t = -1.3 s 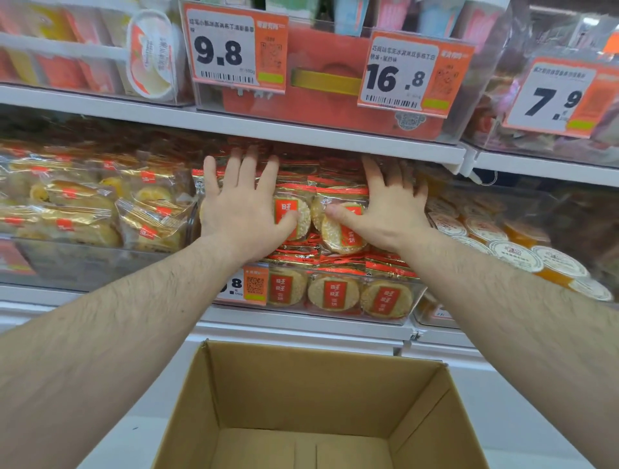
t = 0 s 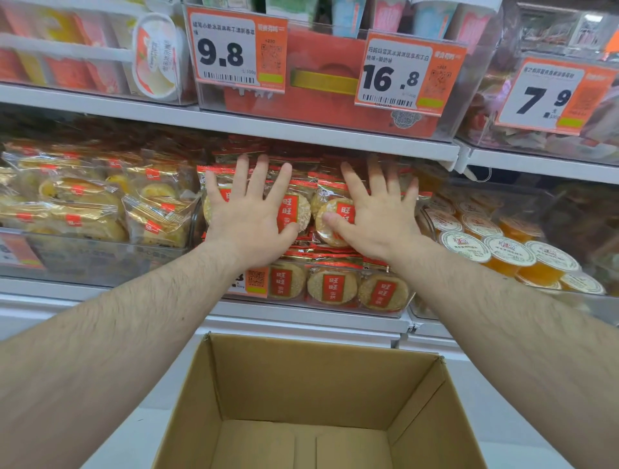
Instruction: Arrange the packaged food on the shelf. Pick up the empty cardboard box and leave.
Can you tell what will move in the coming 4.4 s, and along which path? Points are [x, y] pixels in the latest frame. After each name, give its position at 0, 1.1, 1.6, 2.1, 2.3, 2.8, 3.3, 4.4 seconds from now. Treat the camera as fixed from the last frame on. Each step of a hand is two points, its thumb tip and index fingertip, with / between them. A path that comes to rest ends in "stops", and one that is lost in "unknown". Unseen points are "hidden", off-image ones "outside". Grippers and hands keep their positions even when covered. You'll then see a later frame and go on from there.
open brown cardboard box: [314, 411] [314, 411] [314, 411] [314, 411] [314, 411] [314, 411] outside hidden
left hand: [298, 215]/[285, 157] [343, 269]/[351, 221] [343, 298]/[347, 233] outside/[346, 445] outside/[338, 467] outside outside unknown
right hand: [325, 209]/[346, 161] [371, 249]/[375, 192] [372, 282]/[386, 214] outside/[359, 439] outside/[354, 462] outside/[337, 464] outside unknown

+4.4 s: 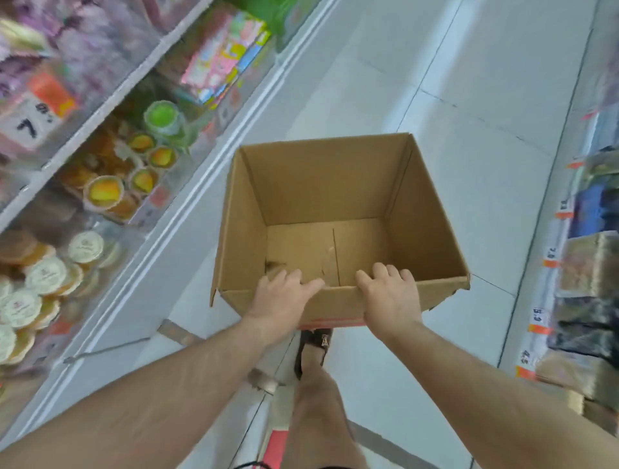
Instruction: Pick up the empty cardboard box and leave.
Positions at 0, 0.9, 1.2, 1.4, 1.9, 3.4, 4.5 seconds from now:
open brown cardboard box: [337, 232] [460, 93] [481, 67] [489, 55] outside outside outside
left hand: [278, 298]/[319, 277] outside outside outside outside outside outside
right hand: [366, 299]/[359, 278] outside outside outside outside outside outside

